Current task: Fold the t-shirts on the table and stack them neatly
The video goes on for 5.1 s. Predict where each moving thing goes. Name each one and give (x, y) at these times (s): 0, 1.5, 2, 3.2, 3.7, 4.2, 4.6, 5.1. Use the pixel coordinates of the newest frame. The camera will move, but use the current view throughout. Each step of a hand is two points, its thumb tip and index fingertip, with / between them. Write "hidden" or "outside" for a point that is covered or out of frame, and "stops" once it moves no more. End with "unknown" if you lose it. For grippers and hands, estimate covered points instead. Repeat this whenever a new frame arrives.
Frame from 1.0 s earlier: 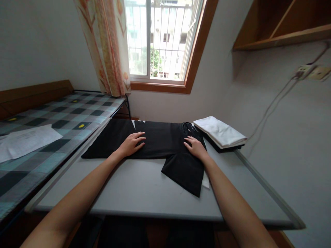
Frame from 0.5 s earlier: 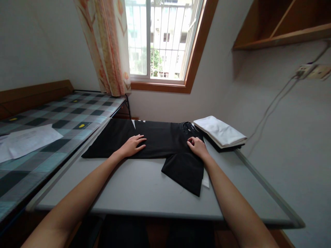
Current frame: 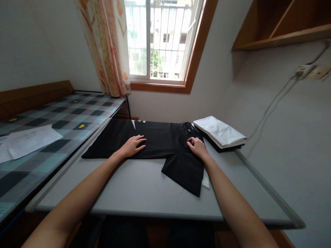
left hand: (145, 146)/(146, 140) (169, 178)/(173, 169) (177, 157)/(173, 161) (166, 145)/(168, 143) (167, 145)/(166, 142) (169, 145)/(167, 142) (172, 154)/(170, 154) (173, 154)/(170, 155)
right hand: (188, 143)/(188, 142) (188, 143)/(187, 142) (187, 142)/(186, 142) (191, 144)/(191, 146) (190, 143)/(193, 146) (192, 142)/(194, 145) (194, 142)/(195, 143) (196, 145)/(196, 145)

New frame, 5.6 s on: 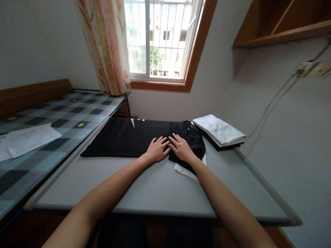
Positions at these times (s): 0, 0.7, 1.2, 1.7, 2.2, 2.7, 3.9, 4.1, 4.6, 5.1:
right hand: (169, 144)/(169, 137) (183, 142)/(187, 136) unknown

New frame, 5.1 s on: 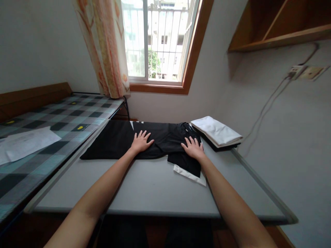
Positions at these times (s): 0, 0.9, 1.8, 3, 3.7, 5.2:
black Nike t-shirt: (157, 139) (157, 145) (154, 144) (153, 144) (154, 143) (152, 148)
white t-shirt: (193, 177) (196, 195) (196, 199) stops
left hand: (153, 140)/(150, 133) (156, 150)/(155, 142) (155, 165)/(162, 156) (96, 131)/(97, 128) (144, 143)/(146, 138) (100, 134)/(98, 135)
right hand: (182, 143)/(186, 138) (186, 154)/(189, 146) (197, 157)/(191, 156) (194, 137)/(192, 134) (171, 144)/(170, 138) (195, 141)/(194, 142)

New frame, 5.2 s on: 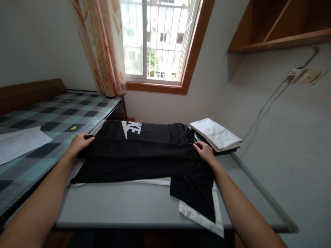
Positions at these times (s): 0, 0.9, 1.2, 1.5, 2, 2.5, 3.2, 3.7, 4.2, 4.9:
white t-shirt: (200, 219) (200, 219) (200, 219) (200, 219) (200, 219) (200, 219) (200, 219) (200, 219) (201, 227) (192, 234)
left hand: (94, 137)/(91, 138) (92, 135)/(88, 137) (91, 135)/(87, 139) (91, 135)/(85, 138) (93, 138)/(86, 137) (114, 141)/(113, 137) (105, 143)/(108, 138) (105, 139)/(108, 139) (127, 148)/(129, 142) (123, 159)/(125, 147)
right hand: (194, 145)/(193, 146) (195, 145)/(193, 146) (195, 145)/(193, 146) (195, 146)/(193, 146) (195, 145)/(193, 145) (196, 146)/(194, 143) (197, 148)/(194, 145) (196, 148)/(193, 146) (179, 150)/(179, 144) (179, 162)/(180, 151)

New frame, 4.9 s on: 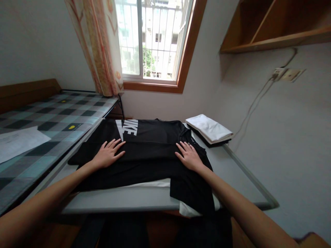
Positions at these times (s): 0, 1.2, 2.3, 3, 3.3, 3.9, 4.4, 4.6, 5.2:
white t-shirt: (188, 210) (157, 189) stops
left hand: (124, 153)/(125, 143) (120, 144)/(120, 144) (138, 142)/(138, 137) stops
right hand: (176, 153)/(177, 144) (177, 144)/(178, 144) (166, 140)/(165, 138) stops

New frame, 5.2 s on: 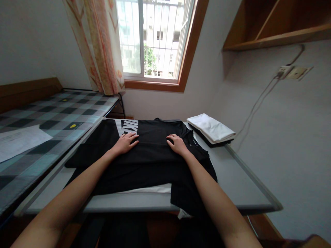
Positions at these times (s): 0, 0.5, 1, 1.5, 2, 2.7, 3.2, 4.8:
right hand: (167, 141)/(166, 138) (167, 141)/(166, 138) (167, 141)/(166, 138) (167, 141)/(166, 138) (167, 141)/(166, 138) (167, 141)/(166, 139) (167, 141)/(165, 139) (167, 134)/(166, 133)

